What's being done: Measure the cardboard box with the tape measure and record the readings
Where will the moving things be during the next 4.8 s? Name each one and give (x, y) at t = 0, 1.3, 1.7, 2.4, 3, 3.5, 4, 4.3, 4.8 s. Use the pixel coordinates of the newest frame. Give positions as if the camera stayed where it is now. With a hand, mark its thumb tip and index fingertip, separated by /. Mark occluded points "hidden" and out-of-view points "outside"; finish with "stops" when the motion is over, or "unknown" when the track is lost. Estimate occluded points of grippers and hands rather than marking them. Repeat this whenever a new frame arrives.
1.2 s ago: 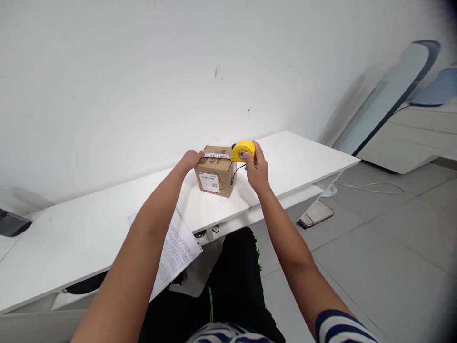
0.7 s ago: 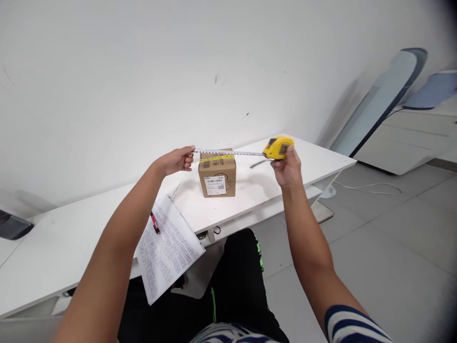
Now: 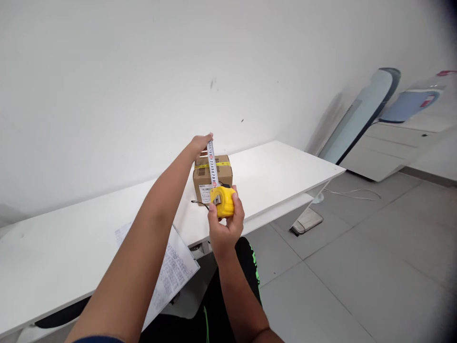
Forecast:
yellow tape measure: (224, 201) (204, 188) (205, 187) (206, 187) (217, 190) (248, 215) (254, 214) (237, 217) (202, 239)
cardboard box with yellow tape: (213, 178) (213, 178) (213, 178) (213, 178) (213, 178) (215, 180) (192, 194) (196, 197) (193, 200)
left hand: (215, 133)/(213, 140) (220, 156)/(212, 157) (223, 156)/(213, 157) (222, 153)/(211, 160) (218, 144)/(208, 155) (223, 187)/(218, 170) (182, 214)/(169, 199) (187, 218)/(169, 197) (183, 230)/(178, 233)
right hand: (212, 207)/(236, 196) (198, 197)/(200, 177) (199, 195)/(202, 176) (200, 196)/(203, 178) (208, 201)/(229, 187) (234, 215)/(251, 216) (249, 213)/(256, 215) (231, 218)/(244, 214) (189, 250)/(209, 226)

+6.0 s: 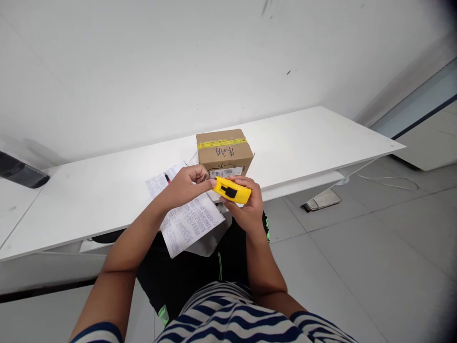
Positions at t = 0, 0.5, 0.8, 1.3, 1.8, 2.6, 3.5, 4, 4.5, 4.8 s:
yellow tape measure: (232, 191) (231, 190) (233, 191) (242, 200) (277, 124) (264, 113) (139, 175) (154, 164) (151, 165) (158, 166)
red and black pen: (168, 178) (168, 178) (168, 178) (168, 178) (168, 178) (168, 178) (168, 178) (181, 187) (201, 158) (195, 161)
left hand: (216, 183)/(201, 185) (215, 183)/(210, 184) (212, 184)/(206, 186) (204, 200)/(205, 203) (196, 138)/(187, 147) (183, 131)/(177, 147) (130, 174)/(133, 170) (135, 158)/(145, 155) (136, 157)/(144, 153) (141, 153)/(151, 151)
right hand: (220, 198)/(236, 183) (220, 199)/(235, 183) (221, 199)/(235, 184) (238, 207)/(240, 190) (269, 138)/(276, 120) (256, 130)/(262, 107) (155, 176)/(157, 166) (178, 185)/(174, 185) (192, 157)/(191, 158) (186, 161)/(187, 163)

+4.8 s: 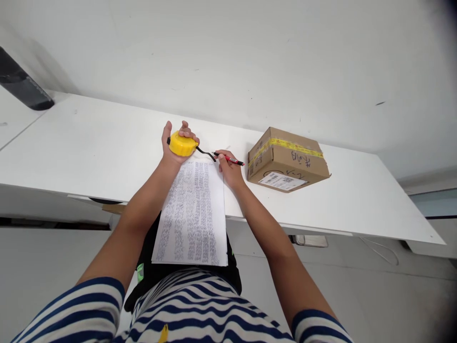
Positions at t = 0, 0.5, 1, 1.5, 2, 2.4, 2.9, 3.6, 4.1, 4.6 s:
yellow tape measure: (183, 145) (191, 144) (204, 152) (204, 152) (205, 151) (205, 152) (204, 151) (205, 152) (202, 150) hidden
red and black pen: (229, 159) (233, 165) (228, 164) (226, 164) (226, 163) (226, 163) (228, 163) (227, 163) (217, 169) (205, 174)
left hand: (169, 121)/(183, 123) (175, 123)/(186, 134) (203, 134)/(201, 140) stops
right hand: (218, 153)/(215, 154) (220, 153)/(217, 164) (214, 158)/(212, 167) (212, 159)/(212, 167) (213, 159)/(212, 167) (215, 158)/(214, 167) (216, 157)/(216, 167) (216, 158)/(216, 167) (215, 159)/(212, 156) (203, 164)/(219, 138)

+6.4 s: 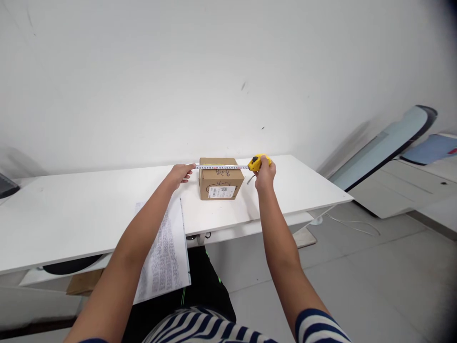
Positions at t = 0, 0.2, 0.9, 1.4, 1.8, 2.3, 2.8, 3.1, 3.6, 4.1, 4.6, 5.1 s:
yellow tape measure: (259, 164) (251, 161) (253, 161) (252, 163) (252, 162) (253, 162) (254, 162) (253, 163) (246, 182) (246, 180) (250, 180) (254, 162)
right hand: (264, 153)/(265, 157) (254, 154)/(258, 156) (254, 156)/(259, 156) (255, 157)/(259, 157) (254, 157)/(259, 157) (255, 157)/(259, 157) (256, 157)/(260, 157) (256, 158)/(260, 157) (250, 174)/(248, 178) (250, 173)/(248, 180) (258, 175)/(254, 178) (258, 155)/(261, 157)

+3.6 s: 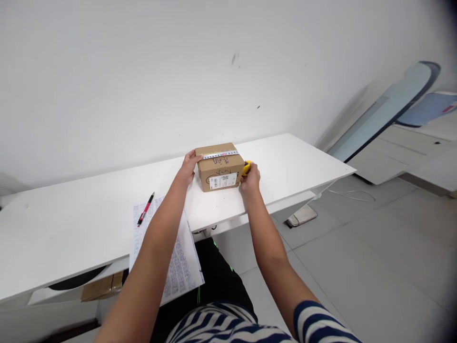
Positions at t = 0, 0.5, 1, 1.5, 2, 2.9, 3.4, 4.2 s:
yellow tape measure: (247, 168) (247, 166) (251, 165) (253, 146) (243, 146) (222, 163) (217, 166) (239, 176)
cardboard box with yellow tape: (219, 167) (219, 167) (219, 167) (219, 167) (219, 167) (201, 190) (202, 189) (205, 187)
left hand: (204, 154)/(197, 148) (204, 153)/(197, 147) (204, 154)/(196, 148) (206, 155)/(199, 147) (205, 159)/(195, 152) (181, 164)/(173, 171) (201, 165)/(191, 168) (198, 165)/(190, 167)
right hand: (250, 159)/(248, 164) (250, 158)/(249, 165) (259, 159)/(255, 162) (258, 138)/(260, 139) (245, 140)/(249, 140) (214, 169)/(224, 154) (212, 167)/(226, 163) (236, 173)/(239, 163)

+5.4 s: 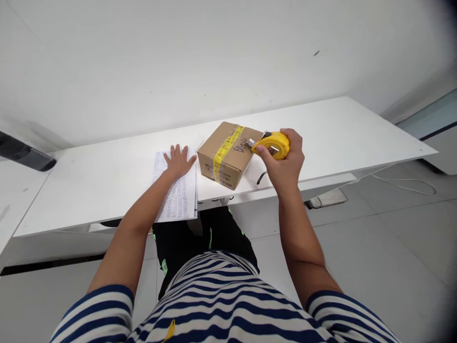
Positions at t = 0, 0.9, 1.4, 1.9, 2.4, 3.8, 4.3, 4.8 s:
yellow tape measure: (272, 146) (268, 171) (281, 176) (268, 201) (307, 143) (214, 184) (143, 187) hidden
cardboard box with yellow tape: (228, 155) (231, 155) (243, 161) stops
left hand: (196, 155)/(188, 147) (222, 169)/(213, 143) (224, 183)/(212, 149) (249, 196)/(238, 199) (217, 158)/(207, 169) (186, 182)/(176, 200) (116, 180)/(145, 177) unknown
right hand: (257, 150)/(278, 129) (277, 160)/(263, 163) (286, 173)/(280, 160) (248, 225)/(272, 181) (285, 163)/(303, 129) (215, 198)/(209, 184) (148, 200)/(137, 181) (202, 159)/(196, 152)

